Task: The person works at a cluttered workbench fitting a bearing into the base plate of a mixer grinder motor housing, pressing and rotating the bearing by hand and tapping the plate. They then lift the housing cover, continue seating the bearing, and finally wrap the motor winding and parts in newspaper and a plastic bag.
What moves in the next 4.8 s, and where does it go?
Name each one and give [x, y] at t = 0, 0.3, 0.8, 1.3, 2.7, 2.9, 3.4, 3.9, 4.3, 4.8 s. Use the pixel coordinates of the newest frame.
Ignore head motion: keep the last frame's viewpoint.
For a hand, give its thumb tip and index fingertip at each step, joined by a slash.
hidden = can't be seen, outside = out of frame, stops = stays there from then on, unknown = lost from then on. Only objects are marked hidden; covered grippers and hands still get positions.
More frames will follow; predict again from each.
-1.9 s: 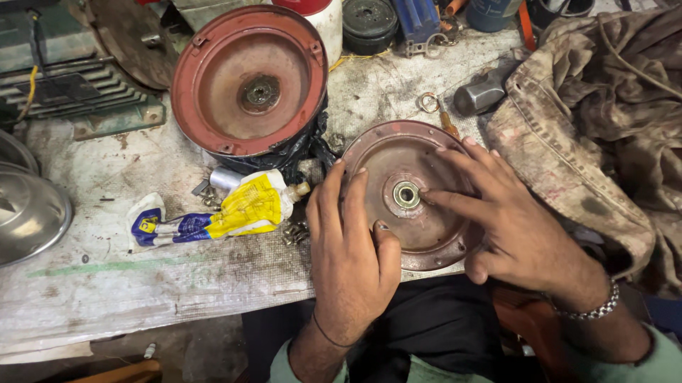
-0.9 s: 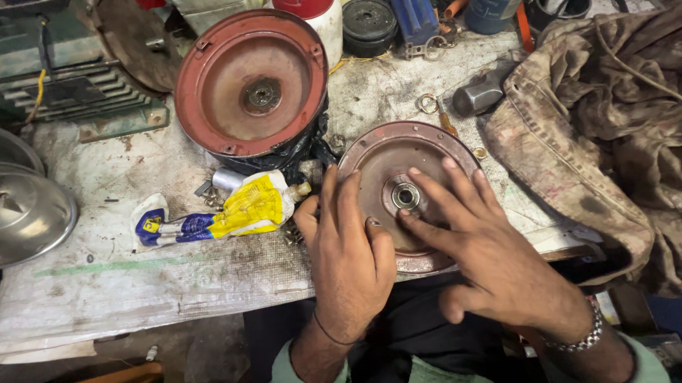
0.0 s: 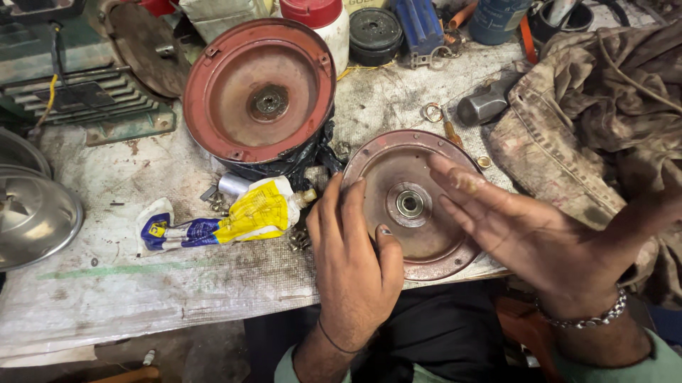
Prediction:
dull red base plate with shiny bearing: [410, 204] [410, 203] [411, 203] [412, 194] [411, 192] [408, 192] [411, 192] [415, 188] [410, 187] [408, 184]
left hand: [382, 232]/[356, 179] [384, 230]/[350, 172] [384, 229]/[349, 176] [386, 234]/[359, 179] [358, 249]/[340, 179] [358, 243]/[341, 179] [453, 306]/[431, 234] [427, 261]/[422, 251] [418, 257]/[415, 249] [408, 250]/[401, 246]
right hand: [674, 209]/[457, 178] [519, 259]/[456, 168] [454, 288]/[466, 157] [475, 273]/[507, 142] [446, 294]/[423, 186] [439, 299]/[415, 179] outside/[503, 181] [450, 298]/[477, 189] [485, 333]/[479, 235] [486, 287]/[471, 193]

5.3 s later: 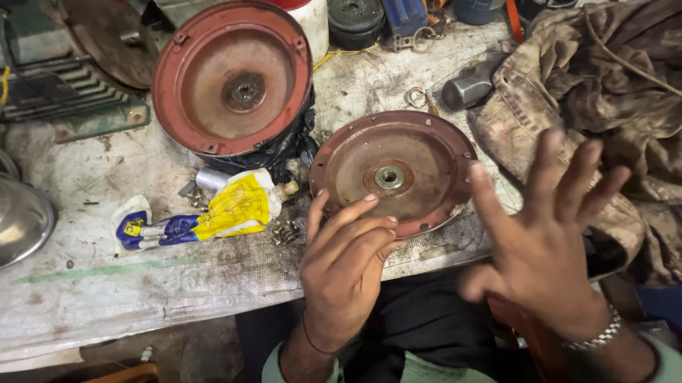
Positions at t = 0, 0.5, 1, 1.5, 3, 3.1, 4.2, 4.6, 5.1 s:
left hand: [398, 242]/[392, 236] [399, 242]/[393, 237] [395, 242]/[389, 239] [402, 244]/[400, 241] [431, 269]/[405, 228] [428, 261]/[383, 199] [396, 233]/[338, 174] [396, 234]/[337, 177] [388, 235]/[339, 179]
right hand: [452, 285]/[470, 164] [483, 309]/[489, 219] [465, 299]/[468, 199] [464, 263]/[468, 191] [505, 246]/[507, 181] [486, 248]/[492, 173] [425, 264]/[418, 184] [418, 256]/[414, 184] [402, 278]/[420, 181]

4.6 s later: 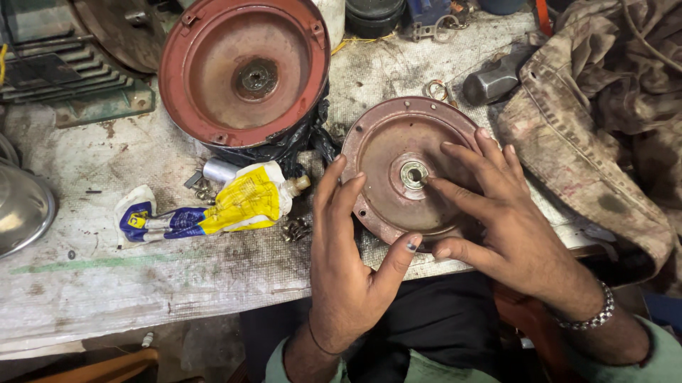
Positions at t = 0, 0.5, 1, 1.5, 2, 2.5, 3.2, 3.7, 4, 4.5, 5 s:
left hand: [414, 236]/[355, 174] [407, 237]/[357, 177] [392, 227]/[348, 177] [400, 225]/[348, 180] [400, 225]/[353, 176] [400, 227]/[353, 177] [399, 227]/[352, 177] stops
right hand: [434, 258]/[431, 182] [418, 281]/[438, 179] [423, 277]/[439, 174] [426, 277]/[441, 178] [435, 269]/[431, 169] [450, 291]/[438, 178] [448, 290]/[441, 178] [426, 293]/[435, 181] [425, 297]/[436, 185] [423, 292]/[423, 189] [424, 303]/[411, 195]

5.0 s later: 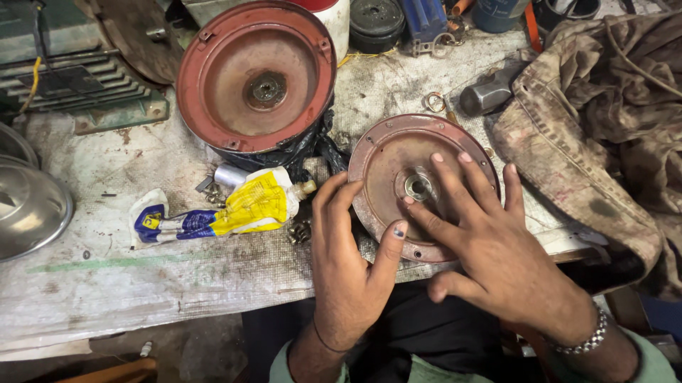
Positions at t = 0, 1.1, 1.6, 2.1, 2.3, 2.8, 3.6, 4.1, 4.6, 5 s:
small whitish tube cap: hidden hidden hidden hidden [491, 154] [491, 154] [491, 154] [491, 154] [491, 154] [470, 156]
dirty beige cloth: [600, 131] [600, 131] [600, 131] [600, 131] [600, 131] [680, 114] [676, 115] [676, 113] [681, 116] outside
left hand: [399, 223]/[356, 179] [406, 227]/[359, 180] [408, 226]/[361, 179] [407, 225]/[359, 179] [405, 226]/[357, 180] [402, 225]/[360, 180] [405, 225]/[363, 180] [404, 223]/[364, 179] [409, 235]/[371, 190] [314, 225]/[270, 169]
right hand: [426, 301]/[412, 199] [429, 302]/[428, 201] [459, 305]/[445, 209] [446, 285]/[444, 193] [524, 179]/[570, 101] [599, 113]/[591, 120] [591, 121]/[592, 102] [573, 140]/[575, 107] [577, 130]/[610, 125] [515, 162]/[502, 109]

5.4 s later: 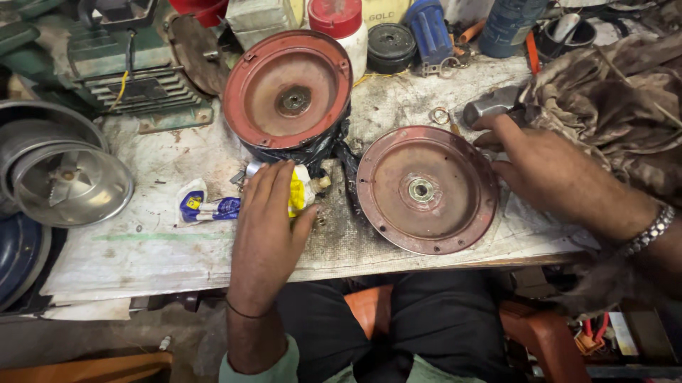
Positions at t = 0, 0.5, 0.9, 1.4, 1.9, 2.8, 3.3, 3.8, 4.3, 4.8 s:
yellow and blue adhesive tube: [250, 200] [259, 192] [290, 182] [296, 177] [294, 183] [293, 183] [294, 186] [269, 185] [185, 174] [177, 186]
small whitish tube cap: [441, 160] [410, 161] [370, 152] [368, 165] [365, 172] [361, 173] [361, 174] [333, 173] [239, 185] hidden
left hand: [316, 210]/[291, 161] [306, 201]/[294, 176] [336, 200]/[329, 169] [347, 193]/[339, 165] [345, 189]/[337, 170] [341, 185]/[336, 173] [353, 194]/[339, 177] [318, 190]/[307, 180] [213, 191]/[217, 179] [276, 205]/[272, 162]
right hand: [490, 168]/[478, 125] [407, 176]/[402, 118] [376, 168]/[376, 139] [379, 178]/[366, 160] [372, 194]/[369, 161] [375, 188]/[368, 162] [372, 188]/[368, 165] [399, 137]/[395, 104] [492, 185]/[501, 142] [483, 166]/[488, 130]

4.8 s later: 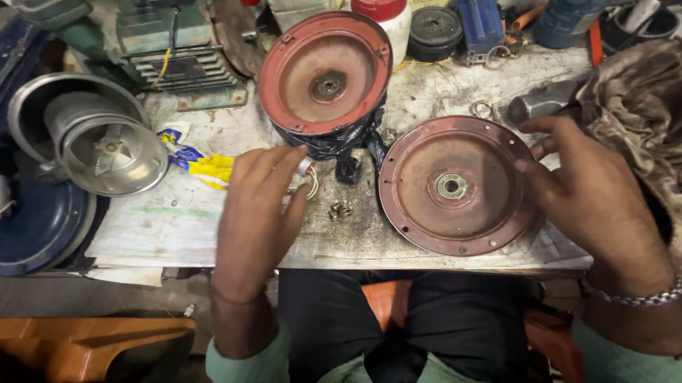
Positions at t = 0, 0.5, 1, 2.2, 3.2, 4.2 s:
dull red base plate with shiny bearing: [456, 186] [460, 181] [458, 181] [463, 177] [489, 227] [489, 227]
red housing cover with dark hub: [325, 74] [327, 76] [324, 75] [381, 105] [448, 132] [402, 104]
left hand: [303, 192]/[302, 149] [318, 142]/[324, 124] [306, 132]/[310, 114] [357, 177]/[357, 176] [379, 184]/[385, 140] [362, 185]/[326, 122]
right hand: [523, 168]/[534, 129] [528, 154]/[540, 121] [530, 158]/[531, 125] [537, 160]/[554, 109] [542, 143]/[572, 90] [485, 192]/[470, 168]

